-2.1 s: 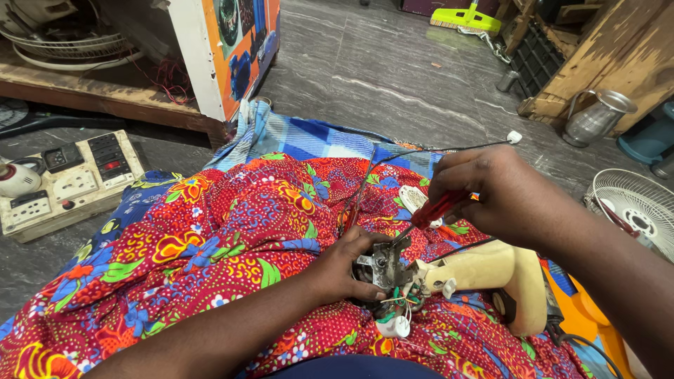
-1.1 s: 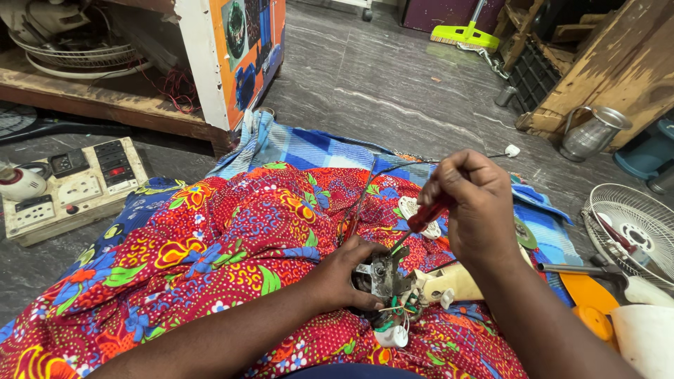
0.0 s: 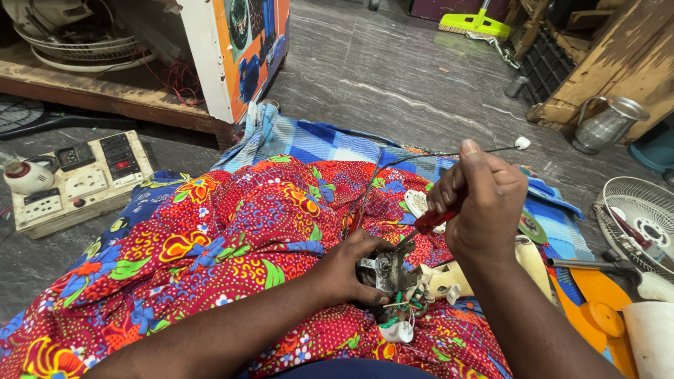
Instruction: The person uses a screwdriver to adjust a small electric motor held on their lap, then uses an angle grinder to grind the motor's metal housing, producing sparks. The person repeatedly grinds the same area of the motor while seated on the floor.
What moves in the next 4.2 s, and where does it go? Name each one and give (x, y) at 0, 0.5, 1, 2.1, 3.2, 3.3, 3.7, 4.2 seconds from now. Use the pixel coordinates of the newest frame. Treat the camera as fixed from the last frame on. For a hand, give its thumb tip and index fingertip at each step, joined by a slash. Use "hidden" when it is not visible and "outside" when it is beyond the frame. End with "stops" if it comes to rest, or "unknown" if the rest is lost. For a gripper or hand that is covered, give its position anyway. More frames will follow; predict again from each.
right hand: (470, 144)/(462, 187) (462, 141)/(462, 183) (454, 135)/(452, 176) (455, 144)/(461, 184) (452, 151)/(462, 185) (463, 147)/(469, 180) (465, 159)/(461, 180) (457, 156)/(443, 170)

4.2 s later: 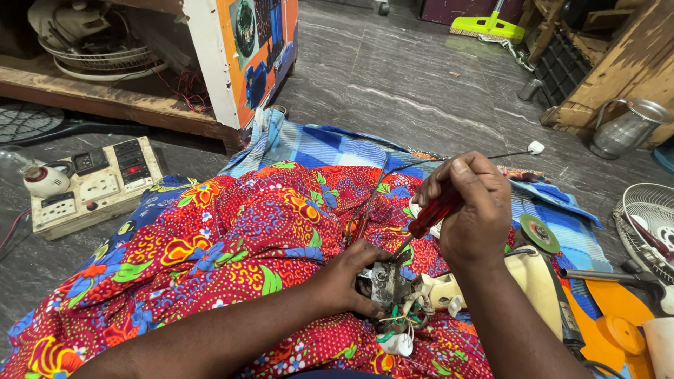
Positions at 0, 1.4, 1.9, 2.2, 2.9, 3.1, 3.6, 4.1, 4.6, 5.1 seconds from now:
right hand: (459, 162)/(445, 177) (454, 151)/(444, 182) (448, 158)/(452, 192) (459, 152)/(449, 185) (480, 154)/(458, 187) (482, 152)/(460, 185) (468, 151)/(444, 182) (445, 146)/(435, 187) (440, 158)/(451, 198) (476, 148)/(463, 186)

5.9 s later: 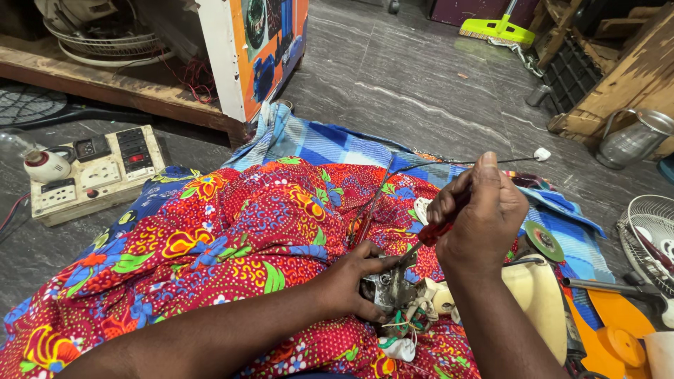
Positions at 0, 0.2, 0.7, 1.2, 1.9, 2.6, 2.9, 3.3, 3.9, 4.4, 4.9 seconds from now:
right hand: (493, 157)/(465, 191) (496, 154)/(467, 188) (480, 158)/(456, 193) (482, 162)/(464, 196) (465, 151)/(461, 193) (457, 164)/(461, 203) (474, 160)/(473, 197) (459, 156)/(467, 195) (452, 159)/(452, 200) (468, 161)/(467, 200) (468, 160)/(470, 199)

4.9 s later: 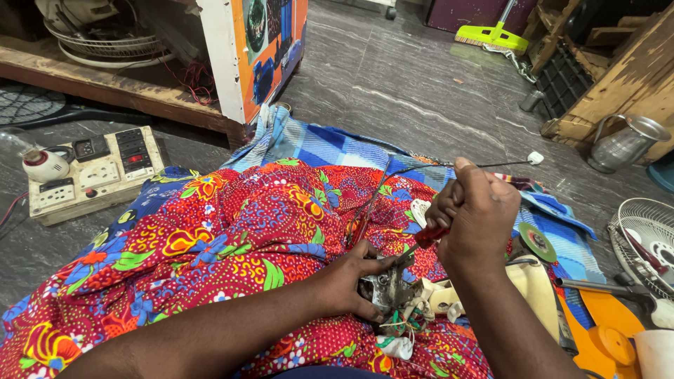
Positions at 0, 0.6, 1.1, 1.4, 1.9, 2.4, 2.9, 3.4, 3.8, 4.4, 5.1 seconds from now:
red-handled screwdriver: (427, 237) (422, 230) (425, 225) (424, 233) (424, 233) (425, 233) (444, 255) (441, 256) (437, 259) (435, 258) (414, 273)
left hand: (377, 322)/(396, 261) (402, 247)/(415, 227) (408, 244)/(412, 256) (408, 249)/(413, 258) (413, 249)/(415, 261) (411, 248)/(419, 253) (384, 292)/(396, 260) (385, 306)/(393, 281) (385, 307)/(393, 283) (387, 306)/(393, 285) (391, 304)/(389, 289)
right hand: (463, 161)/(465, 199) (442, 157)/(456, 193) (454, 159)/(447, 174) (460, 154)/(450, 194) (445, 160)/(446, 190) (447, 164)/(447, 195) (491, 188)/(484, 212) (492, 185)/(480, 210) (483, 195)/(468, 213) (479, 202)/(469, 216) (447, 200)/(438, 245)

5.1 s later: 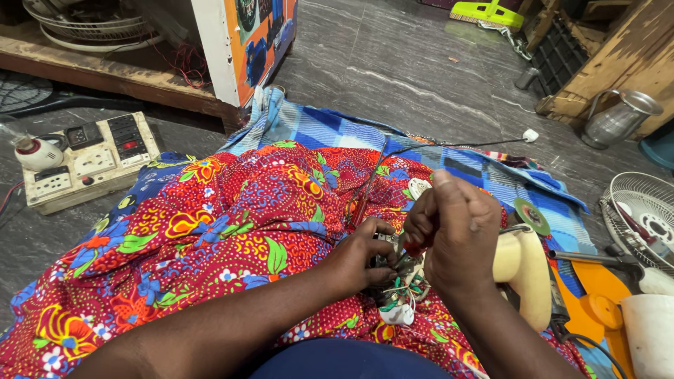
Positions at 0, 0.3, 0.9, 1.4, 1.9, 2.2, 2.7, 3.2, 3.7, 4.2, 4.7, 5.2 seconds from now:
red-handled screwdriver: (413, 246) (418, 249) (430, 252) (445, 249) (501, 290) (461, 322) (460, 322) (443, 250) (514, 268) (441, 293) (441, 294) (439, 311)
left hand: (390, 280)/(388, 266) (389, 282)/(388, 267) (383, 285)/(396, 245) (377, 289)/(379, 217) (381, 289)/(377, 224) (377, 288)/(379, 222) (383, 259)/(389, 243) (385, 253)/(384, 243) (387, 253)/(384, 241) (384, 252)/(384, 243) (384, 250)/(385, 244) (388, 282)/(392, 228)
right hand: (444, 175)/(436, 219) (449, 183)/(450, 217) (472, 189)/(465, 223) (490, 183)/(471, 213) (528, 229)/(530, 250) (439, 323)/(459, 321) (441, 319)/(451, 317) (437, 215)/(437, 210) (518, 221)/(517, 221) (424, 301)/(429, 279) (423, 300)/(431, 270) (467, 278)/(471, 259)

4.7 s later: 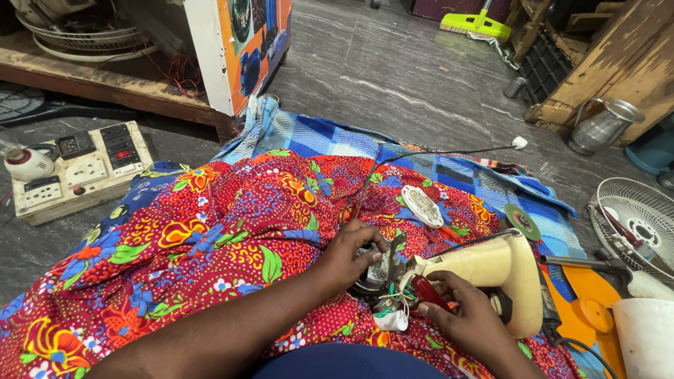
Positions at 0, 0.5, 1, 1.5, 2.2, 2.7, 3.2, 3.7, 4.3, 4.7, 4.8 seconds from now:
red-handled screwdriver: (435, 300) (434, 318) stops
small fan motor with cream plastic stand: (380, 267) (380, 266) (379, 265) (383, 263) (381, 252) (381, 254) (376, 256) (370, 259) (364, 259) (367, 255) (368, 253)
angle grinder with green disc: (544, 283) (544, 283) (544, 283) (544, 283) (544, 283) (544, 283) (544, 283) (529, 279) (523, 271) (541, 269) hidden
left hand: (379, 257)/(380, 250) (383, 289)/(387, 235) (382, 290)/(383, 234) (385, 286)/(383, 229) (384, 269)/(373, 216) (382, 274)/(380, 230) (379, 274)/(377, 235) (371, 277)/(372, 235) (366, 279)/(365, 238) (368, 276)/(366, 231) (369, 275)/(366, 228)
right hand: (418, 306)/(425, 277) (461, 284)/(465, 265) (392, 261)/(397, 261) (400, 252)/(402, 256) (399, 234)/(400, 240) (421, 230)/(417, 249) (524, 250)/(517, 254) (521, 296)/(550, 305) (503, 297)/(516, 287) (521, 315)/(530, 306) unknown

